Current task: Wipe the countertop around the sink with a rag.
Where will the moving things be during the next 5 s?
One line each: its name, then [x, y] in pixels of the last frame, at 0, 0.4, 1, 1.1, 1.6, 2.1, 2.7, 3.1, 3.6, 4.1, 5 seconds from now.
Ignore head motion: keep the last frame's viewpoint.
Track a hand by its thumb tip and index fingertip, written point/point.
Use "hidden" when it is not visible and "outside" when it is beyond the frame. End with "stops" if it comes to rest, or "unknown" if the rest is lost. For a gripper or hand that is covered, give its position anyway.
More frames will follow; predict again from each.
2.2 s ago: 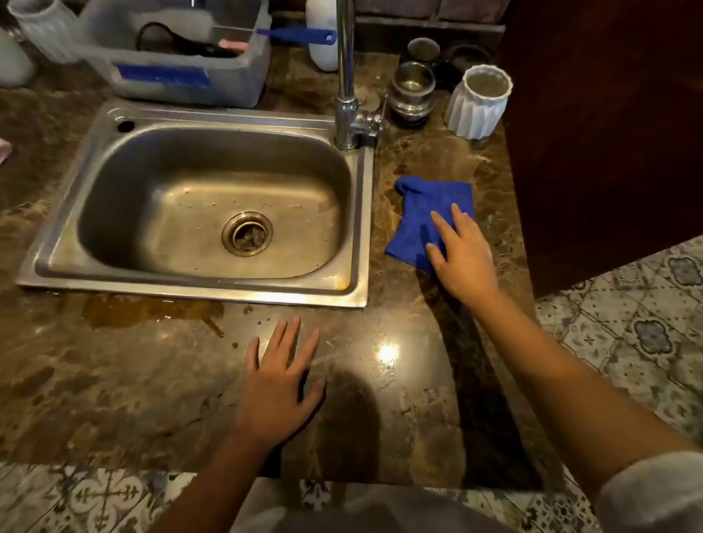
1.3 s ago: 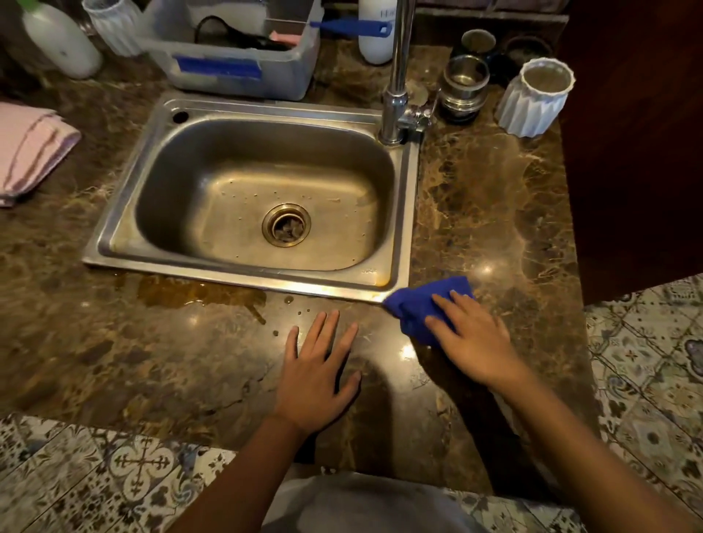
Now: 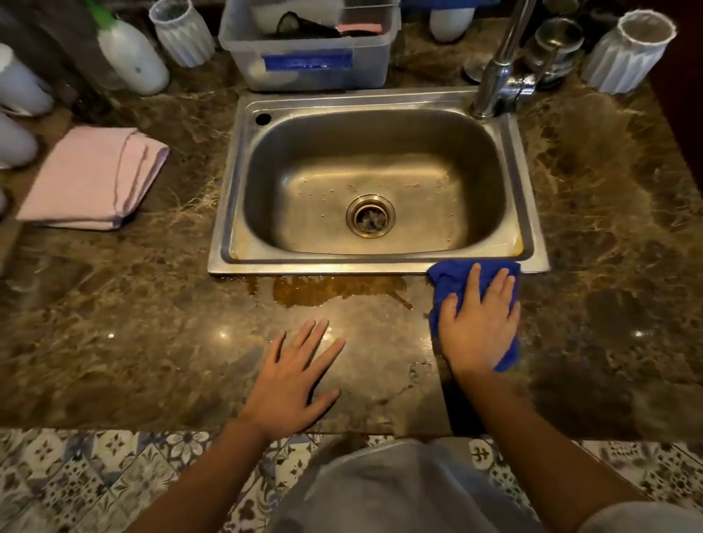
blue rag: [472, 308] [420, 346] [344, 306] [319, 313] [393, 341] [285, 315] [339, 312] [366, 299] [232, 302] [221, 294] [225, 291]
left hand: [338, 385]/[339, 335] [298, 381]/[306, 337] [246, 358]/[239, 311] [245, 359]/[238, 312] [246, 358]/[238, 311] [226, 326]/[215, 286] [366, 327]/[367, 290] [388, 309]/[398, 273] [256, 312]/[260, 276] [242, 291]/[215, 265] [247, 299]/[225, 277]
right hand: [455, 296]/[478, 270] [425, 358]/[415, 320] [322, 294]/[353, 268] [299, 313]/[317, 279] [381, 327]/[403, 304] [318, 300]/[329, 258] [409, 294]/[426, 260] [413, 298]/[427, 262] [410, 297]/[426, 261] [348, 300]/[358, 262] [342, 297]/[358, 259]

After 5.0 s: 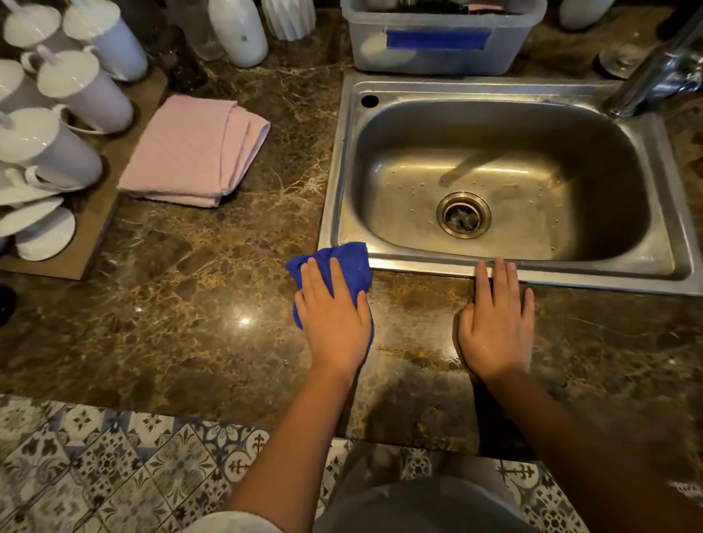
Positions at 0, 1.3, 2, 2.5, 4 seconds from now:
blue rag: [333, 284] [351, 187] [359, 263] [390, 272] [640, 283]
left hand: [358, 294]/[332, 269] [367, 182]/[354, 156] [371, 258]/[355, 263] [400, 272]/[383, 259] [513, 229]/[495, 208]
right hand: [470, 303]/[484, 262] [470, 299]/[483, 263] [476, 303]/[488, 266] [476, 304]/[487, 266] [618, 294]/[624, 278]

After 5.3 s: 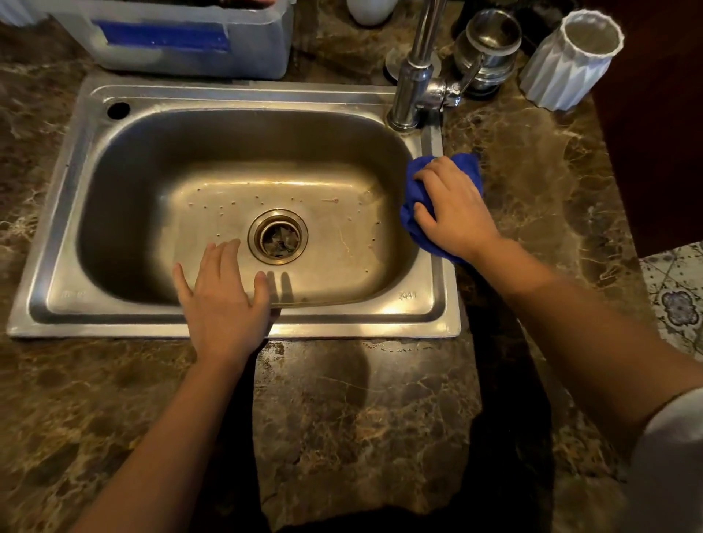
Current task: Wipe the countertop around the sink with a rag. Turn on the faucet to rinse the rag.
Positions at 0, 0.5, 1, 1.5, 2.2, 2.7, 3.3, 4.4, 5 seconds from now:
blue rag: [439, 201] [434, 292] [343, 304] [313, 200] [292, 145] [300, 118] [302, 126] [279, 143] [293, 138]
chrome faucet lever handle: [468, 80] [468, 80] [468, 80] [468, 80] [472, 79] [478, 74] [475, 70] [467, 41] [467, 41]
left hand: [261, 270]/[239, 240] [261, 273]/[241, 241] [275, 258]/[278, 235] [301, 179]/[296, 164] [260, 133]/[260, 132] [267, 110]/[265, 98] [269, 109]/[271, 99] [233, 87]/[246, 85] [272, 96]/[284, 85]
right hand: [415, 204]/[418, 183] [422, 315]/[414, 296] [340, 303]/[342, 276] [302, 200]/[299, 167] [468, 68]/[465, 82] [481, 65]/[468, 89] [483, 70]/[502, 74] [302, 103]/[299, 109] [304, 87]/[304, 76]

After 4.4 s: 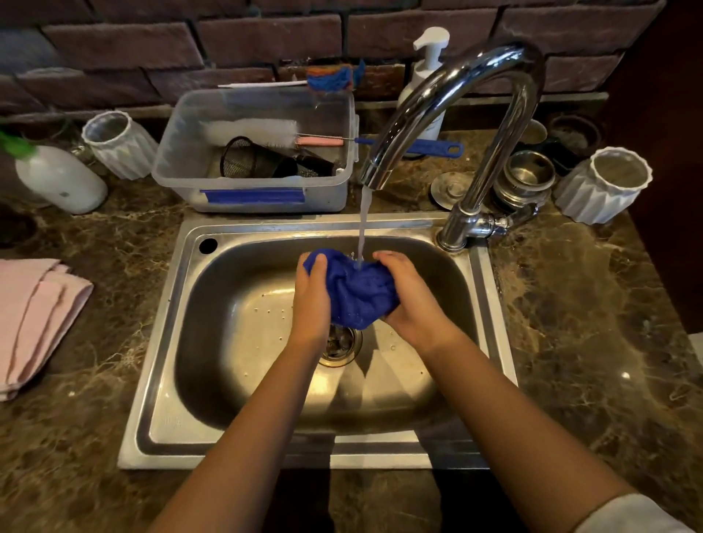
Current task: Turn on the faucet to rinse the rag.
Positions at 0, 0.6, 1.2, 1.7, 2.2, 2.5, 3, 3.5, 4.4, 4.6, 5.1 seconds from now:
blue rag: [355, 289] [367, 285] [359, 269] [359, 283] [366, 275] [361, 267] [359, 291] [356, 258] [358, 283] [363, 261] [359, 290]
left hand: [320, 252]/[330, 248] [347, 249]/[357, 238] [368, 246]/[365, 240] [321, 249]/[334, 252] [339, 252]/[352, 234] [371, 240]/[365, 232] [348, 264]/[349, 264] [364, 237]/[367, 226] [330, 264]/[341, 257] [353, 243]/[354, 228] [345, 248]/[358, 247]
right hand: [375, 256]/[368, 254] [379, 250]/[379, 240] [369, 230]/[353, 244] [394, 246]/[380, 253] [389, 240]/[374, 242] [374, 235]/[354, 241] [371, 269]/[373, 259] [363, 237]/[351, 241] [382, 243]/[378, 242] [362, 233]/[347, 236] [361, 246]/[350, 249]

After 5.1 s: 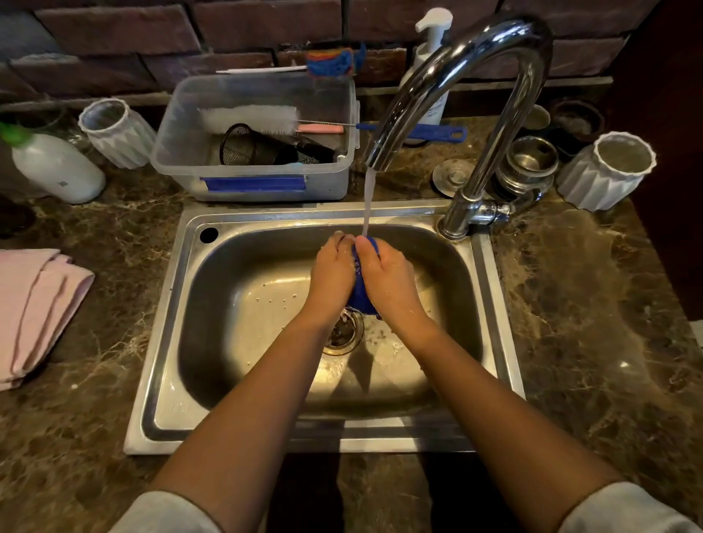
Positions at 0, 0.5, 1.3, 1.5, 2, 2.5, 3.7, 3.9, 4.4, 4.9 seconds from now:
blue rag: [361, 277] [364, 248] [359, 280] [373, 273] [356, 269] [361, 259] [364, 252] [374, 272] [359, 280] [373, 259]
left hand: [347, 235]/[360, 234] [361, 246]/[354, 225] [316, 239]/[335, 253] [320, 239]/[314, 236] [338, 252]/[337, 240] [330, 226]/[351, 227] [356, 231]/[369, 233] [352, 234]/[364, 237] [335, 242]/[341, 238] [366, 220]/[366, 216]
right hand: [363, 232]/[352, 235] [373, 229]/[360, 225] [375, 249]/[372, 255] [370, 264]/[380, 243] [407, 245]/[408, 230] [373, 232]/[378, 215] [343, 235]/[351, 216] [369, 216]/[364, 226] [363, 246]/[369, 253] [366, 217]/[360, 221]

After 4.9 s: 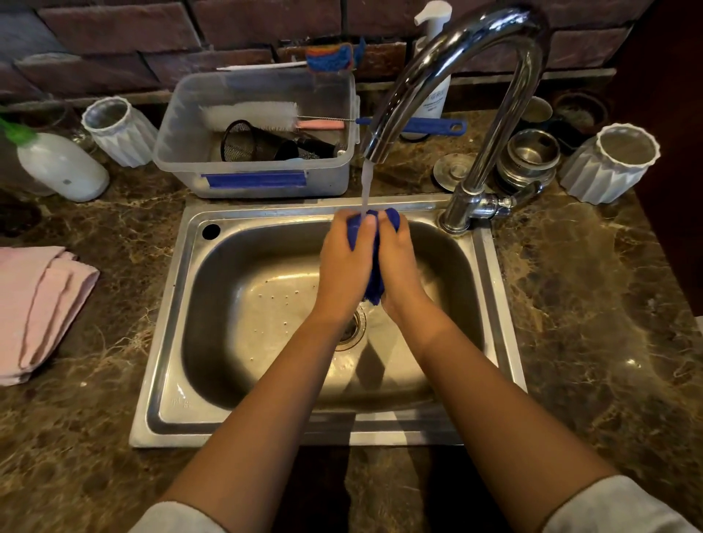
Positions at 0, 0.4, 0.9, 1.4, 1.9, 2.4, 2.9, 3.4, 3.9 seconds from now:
blue rag: [372, 253] [368, 276] [348, 277] [365, 236] [352, 250] [358, 226] [359, 272] [357, 224] [362, 263]
left hand: [365, 214]/[366, 210] [359, 214]/[360, 215] [321, 223]/[335, 231] [366, 217]/[357, 209] [312, 224]/[332, 226] [368, 210]/[353, 196] [322, 235]/[344, 245] [355, 213]/[353, 203] [339, 226]/[353, 235]
right hand: [365, 211]/[360, 216] [376, 219]/[357, 229] [372, 246]/[363, 244] [371, 217]/[353, 216] [389, 221]/[368, 224] [370, 208]/[358, 209] [383, 232]/[362, 239] [370, 218]/[375, 210] [370, 226]/[358, 228]

